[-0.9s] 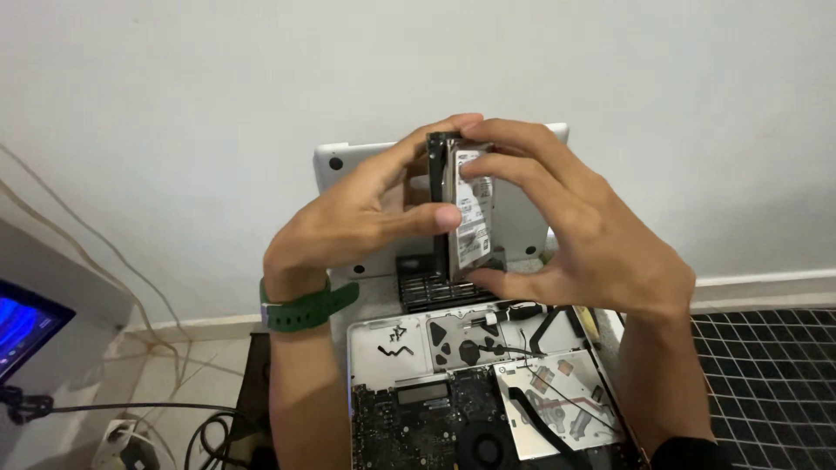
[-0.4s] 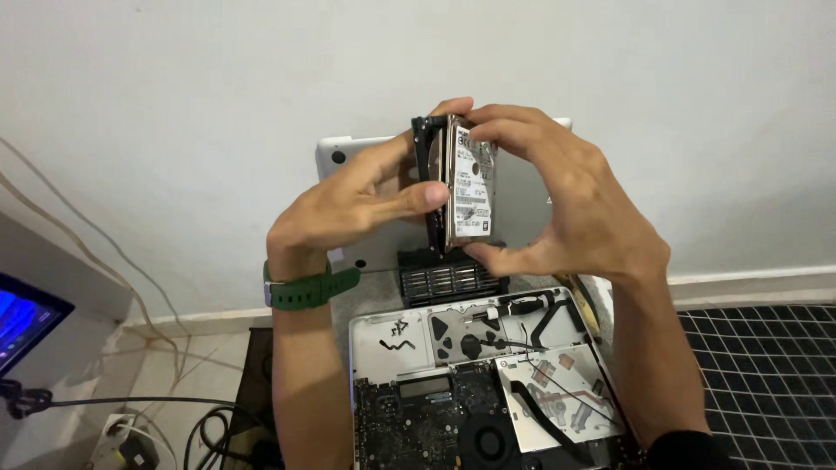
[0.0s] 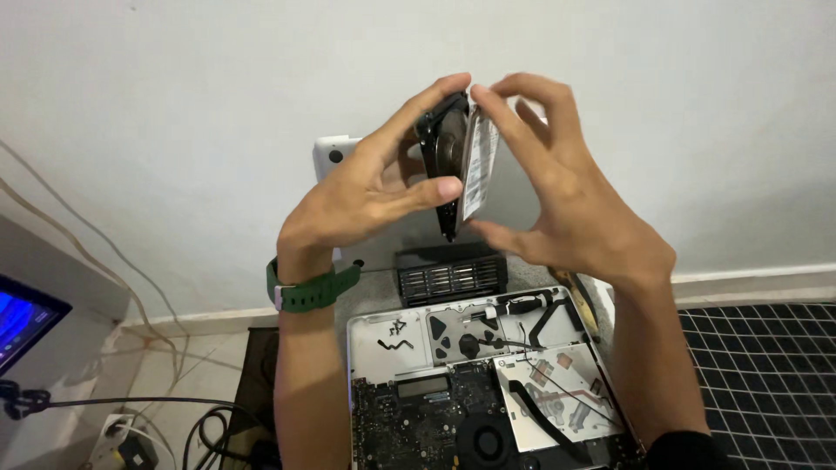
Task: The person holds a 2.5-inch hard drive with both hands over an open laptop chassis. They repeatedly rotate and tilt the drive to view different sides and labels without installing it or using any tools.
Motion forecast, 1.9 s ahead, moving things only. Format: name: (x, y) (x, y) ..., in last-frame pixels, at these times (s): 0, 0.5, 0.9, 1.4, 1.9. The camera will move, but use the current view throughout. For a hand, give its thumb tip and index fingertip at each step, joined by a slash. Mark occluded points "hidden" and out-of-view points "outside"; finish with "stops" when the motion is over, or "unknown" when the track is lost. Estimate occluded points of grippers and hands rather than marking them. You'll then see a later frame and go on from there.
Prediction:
black hard drive body with platter: (445, 159) (441, 141) (447, 144) (448, 128) (454, 149)
metal hard drive cover with white label: (478, 159) (483, 157) (490, 168) (488, 172) (497, 194)
left hand: (458, 184)/(466, 81) (458, 164)/(447, 55) (460, 149)/(457, 62) (444, 120)/(460, 61) (496, 252)/(473, 67)
right hand: (462, 219)/(480, 87) (476, 242)/(482, 100) (479, 229)/(473, 117) (486, 275)/(478, 120) (461, 269)/(475, 138)

